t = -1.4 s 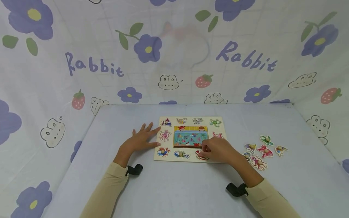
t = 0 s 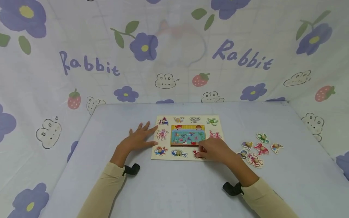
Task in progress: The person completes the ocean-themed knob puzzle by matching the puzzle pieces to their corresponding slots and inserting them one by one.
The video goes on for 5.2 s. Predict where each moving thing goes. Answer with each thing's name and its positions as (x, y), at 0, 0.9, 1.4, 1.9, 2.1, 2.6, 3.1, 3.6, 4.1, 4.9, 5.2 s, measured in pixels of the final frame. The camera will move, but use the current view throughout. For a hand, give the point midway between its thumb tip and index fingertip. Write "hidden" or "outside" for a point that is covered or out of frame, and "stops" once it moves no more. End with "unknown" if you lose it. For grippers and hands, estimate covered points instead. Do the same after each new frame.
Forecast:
small orange sea creature puzzle piece: (276, 147) (276, 147) (276, 147) (276, 147) (276, 147) (276, 148) (277, 149) (278, 149) (269, 136) (233, 125) (218, 123)
right hand: (200, 151) (216, 136) (238, 128) (257, 129) (265, 134) (269, 143) (270, 144) (270, 144) (261, 135) (231, 126) (217, 124)

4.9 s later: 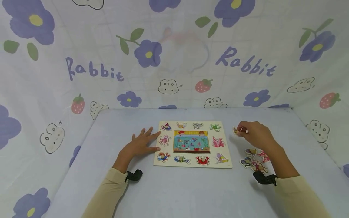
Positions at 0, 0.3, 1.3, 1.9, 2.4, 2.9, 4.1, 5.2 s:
small orange sea creature puzzle piece: (237, 131) (221, 129) (187, 125) (181, 125) stops
right hand: (234, 132) (220, 130) (189, 125) (183, 125) (182, 125) (182, 124) (216, 128) (255, 146)

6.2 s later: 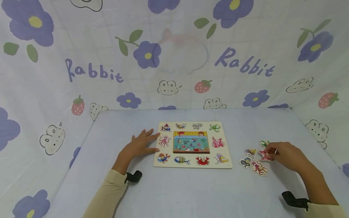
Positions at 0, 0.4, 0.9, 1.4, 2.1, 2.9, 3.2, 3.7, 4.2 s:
pink sea creature puzzle piece: (266, 155) (260, 152) (248, 147) (234, 141) (219, 139) (217, 141) stops
right hand: (260, 152) (256, 149) (243, 144) (232, 139) (220, 136) (217, 139) stops

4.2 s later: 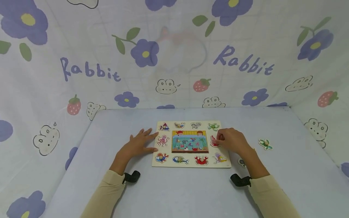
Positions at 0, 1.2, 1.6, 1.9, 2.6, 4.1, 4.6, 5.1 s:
green turtle puzzle piece: (265, 144) (265, 144) (265, 144) (265, 144) (266, 144) (263, 143) (259, 140) (248, 137)
right hand: (215, 139) (215, 139) (223, 136) (235, 134) (258, 137) (258, 140) (256, 137) (245, 134)

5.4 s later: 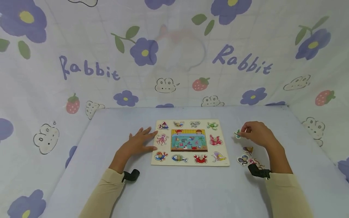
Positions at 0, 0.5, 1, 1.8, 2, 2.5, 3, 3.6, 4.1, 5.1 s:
green turtle puzzle piece: (238, 134) (225, 131) (213, 126) stops
right hand: (237, 132) (226, 128) (216, 124) (212, 124) (212, 125) (212, 125) (216, 125) (229, 130) (241, 140) (245, 147)

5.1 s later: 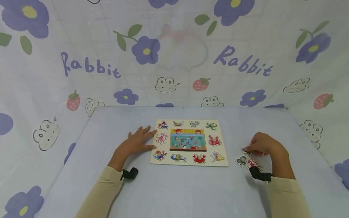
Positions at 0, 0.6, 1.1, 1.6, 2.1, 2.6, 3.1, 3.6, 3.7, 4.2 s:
yellow and purple fish puzzle piece: (247, 150) (246, 144) (246, 144) (246, 144) (245, 145) (243, 139) (228, 146) (218, 155) stops
right hand: (244, 148) (243, 142) (243, 143) (243, 142) (241, 142) (238, 137) (228, 143) (220, 151) stops

